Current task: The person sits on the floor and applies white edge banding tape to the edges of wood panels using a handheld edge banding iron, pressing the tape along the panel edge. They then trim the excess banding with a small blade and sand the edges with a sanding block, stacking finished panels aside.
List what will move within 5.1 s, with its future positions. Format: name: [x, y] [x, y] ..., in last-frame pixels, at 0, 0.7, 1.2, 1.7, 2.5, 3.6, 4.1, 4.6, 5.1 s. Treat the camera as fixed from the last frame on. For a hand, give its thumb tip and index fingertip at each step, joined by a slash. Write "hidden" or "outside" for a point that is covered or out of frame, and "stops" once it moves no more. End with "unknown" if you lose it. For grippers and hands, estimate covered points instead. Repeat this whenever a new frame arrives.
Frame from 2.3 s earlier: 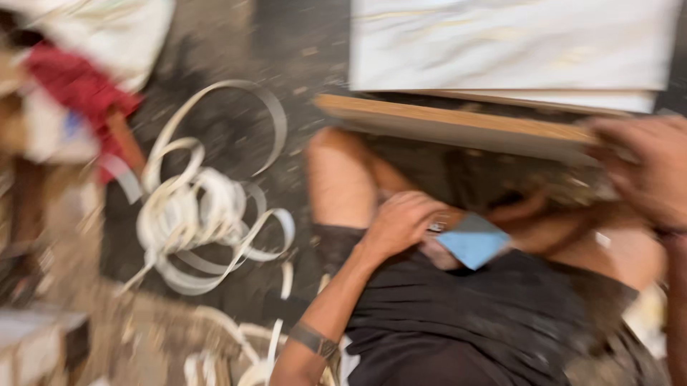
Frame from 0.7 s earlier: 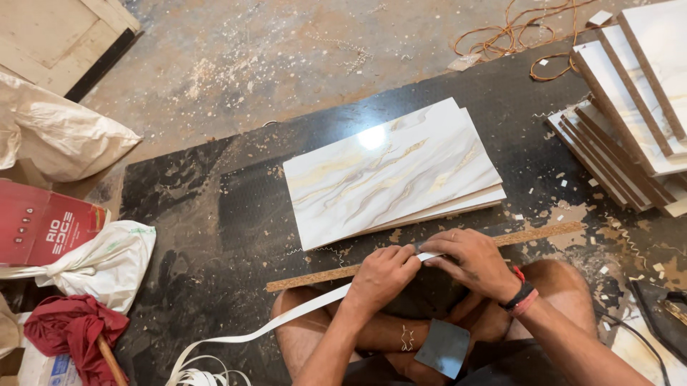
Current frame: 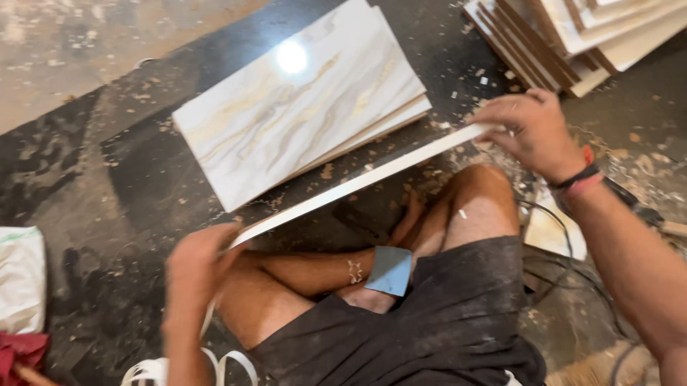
marble-pattern wood panel: [360, 184] [339, 189] [334, 193] [344, 187] [330, 193] [335, 188] [332, 190] [337, 186] [333, 194]
coiled white edge banding tape: [231, 247] [180, 255] [190, 252] [196, 242] [182, 252] outside outside outside outside
black electric iron: [623, 202] [623, 202] [623, 202] [596, 188] [597, 120] [289, 224] [432, 141] [416, 146] [118, 316]
left hand: [245, 243]/[238, 226] [186, 269]/[169, 234] [447, 152]/[449, 135] [455, 134]/[457, 131] [459, 131]/[458, 128] [331, 185]/[324, 183] [319, 188]/[311, 187] [319, 186]/[312, 185] [257, 213]/[249, 212]
right hand: [472, 142]/[466, 123] [481, 128]/[476, 112] [483, 128]/[473, 115] [576, 161]/[589, 164] [599, 66]/[592, 88] [343, 118]/[361, 112] [456, 63]/[459, 65] [447, 67]/[457, 73] [268, 149]/[290, 153]

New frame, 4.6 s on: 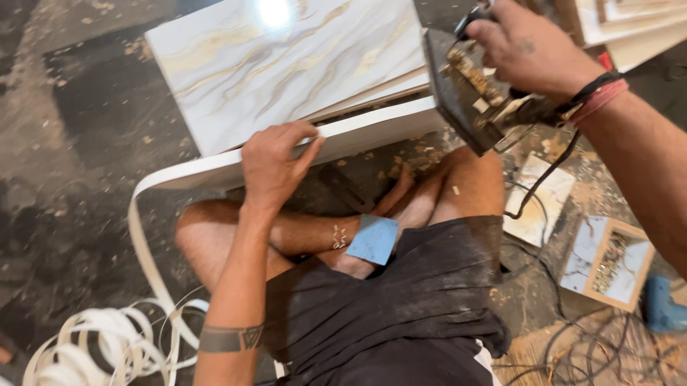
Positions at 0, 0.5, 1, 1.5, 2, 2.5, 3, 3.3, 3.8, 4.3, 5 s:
marble-pattern wood panel: [343, 137] [341, 144] [306, 155] [297, 164] [293, 167] [293, 166] [300, 155] [306, 161] [324, 146] [324, 146] [332, 139]
coiled white edge banding tape: [107, 345] [79, 376] [59, 383] outside outside outside [80, 372] stops
black electric iron: [472, 88] [306, 132] [201, 158] [169, 165] [169, 160] [174, 156] [177, 156] [241, 146] [483, 83] [576, 143] [561, 186]
left hand: [321, 136]/[313, 134] [246, 156]/[237, 154] [156, 181]/[145, 175] [155, 170]/[156, 172] [155, 167]/[158, 174] [132, 189]/[130, 187] [197, 172]/[180, 152] [197, 176]/[179, 154] [192, 181]/[187, 172] [179, 187]/[173, 179] [168, 193]/[149, 175]
right hand: [477, 28]/[482, 38] [275, 81]/[296, 92] [151, 115]/[175, 115] [118, 121]/[141, 119] [120, 115]/[144, 113] [123, 115]/[146, 111] [120, 118]/[140, 114] [197, 115]/[217, 110] [493, 37]/[495, 41] [581, 102]/[587, 99] [595, 118]/[591, 107]

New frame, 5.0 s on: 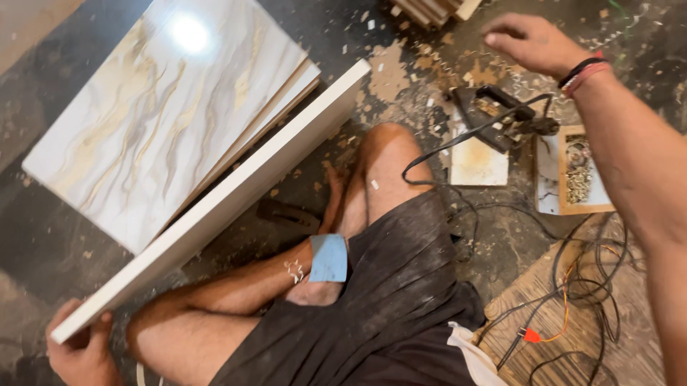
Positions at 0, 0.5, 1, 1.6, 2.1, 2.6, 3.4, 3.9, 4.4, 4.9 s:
marble-pattern wood panel: [220, 202] [178, 230] [184, 225] [192, 216] [116, 278] [254, 169] [209, 198] [210, 205] [237, 195] [239, 190]
left hand: [108, 311]/[80, 306] [99, 317]/[51, 312] [85, 317]/[71, 310] [85, 321]/[76, 314] [29, 330]/outside [155, 181]/[112, 170] [140, 280]/[80, 260] [105, 282]/[77, 255] [107, 255]/[85, 238] [104, 264]/[78, 249]
right hand: [480, 49]/[475, 35] [432, 152]/[432, 155] unknown

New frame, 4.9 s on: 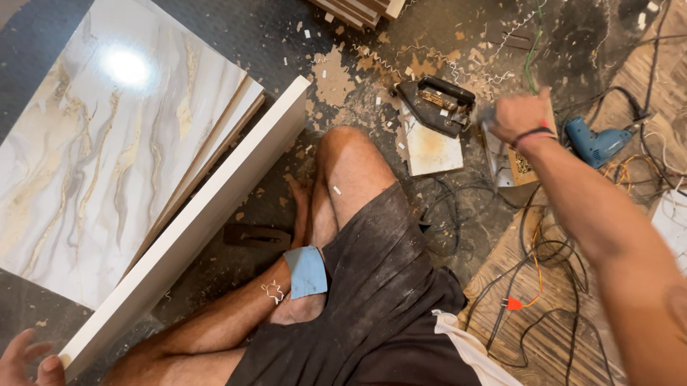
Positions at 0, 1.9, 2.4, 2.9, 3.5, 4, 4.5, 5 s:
marble-pattern wood panel: [193, 225] [178, 237] [186, 233] [181, 234] [190, 227] [180, 230] [214, 203] [176, 234]
left hand: [56, 334]/[23, 324] [119, 320]/[68, 305] [117, 325]/[69, 309] [93, 331]/[53, 309] [58, 342]/[38, 330] outside/[23, 337] outside/[27, 342] [49, 372]/[6, 382]
right hand: [481, 125]/[499, 119] [168, 195]/[147, 172] [220, 129]/[224, 101] [301, 50]/[304, 65] [315, 59]/[325, 55] [226, 92]/[239, 90] [125, 277]/[114, 241] [275, 76]/[268, 70]

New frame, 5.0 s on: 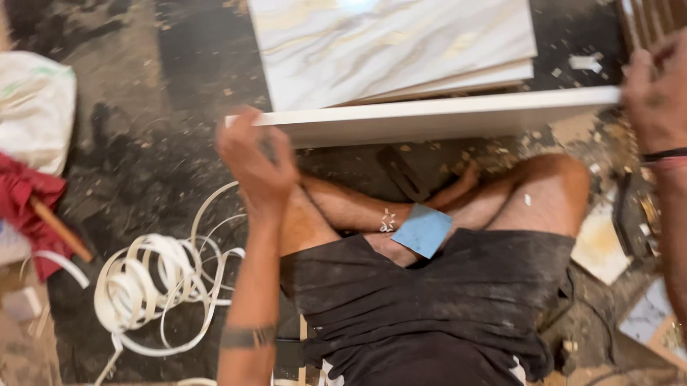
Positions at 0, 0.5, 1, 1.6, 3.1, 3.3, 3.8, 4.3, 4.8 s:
marble-pattern wood panel: [429, 118] [421, 129] [395, 133] [403, 135] [419, 141] [416, 139] [412, 129] [414, 138] [414, 138]
dark slotted metal blade: [399, 175] [398, 171] [491, 224] [492, 191] [409, 102] [412, 94] [550, 76] [493, 68] [477, 147]
left hand: [287, 125]/[268, 106] [343, 139]/[335, 116] [266, 146]/[253, 128] [260, 168]/[242, 127] [441, 117]/[474, 120] [455, 111]/[477, 113] [599, 101]/[614, 92] [500, 70]/[519, 36] [470, 157]/[478, 113]
right hand: [611, 76]/[613, 66] [405, 185]/[415, 165] [492, 230]/[476, 210] [495, 216]/[497, 190] [630, 116]/[582, 109] [626, 110]/[583, 108] [621, 115]/[604, 90] [633, 107]/[684, 94] [474, 165]/[484, 127]

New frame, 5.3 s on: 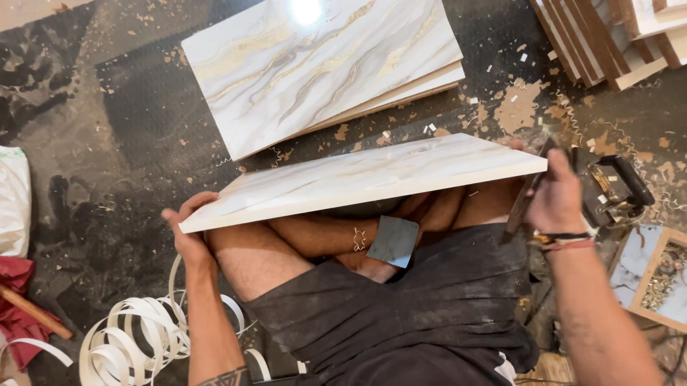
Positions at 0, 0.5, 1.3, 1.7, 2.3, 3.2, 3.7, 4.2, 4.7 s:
marble-pattern wood panel: [365, 180] [398, 158] [382, 164] [376, 164] [393, 159] [371, 178] [348, 179] [357, 179] [369, 172]
dark slotted metal blade: [530, 188] [564, 162] [521, 106] [530, 77] [376, 108] [267, 141] [281, 139] [167, 252] [217, 229]
left hand: [160, 214]/[207, 198] [198, 182]/[244, 189] [207, 193]/[244, 182] [213, 191]/[250, 181] [221, 186]/[255, 175] [222, 189]/[241, 174] [207, 209]/[179, 207] [181, 255]/[141, 233] [229, 238]/[213, 203]
right hand: [559, 144]/[548, 143] [602, 115]/[588, 117] [487, 123]/[460, 125] [494, 116]/[468, 119] [350, 139]/[339, 146] [253, 133]/[254, 130] [288, 115]/[286, 108] [307, 200]/[295, 161] [326, 187]/[317, 166]

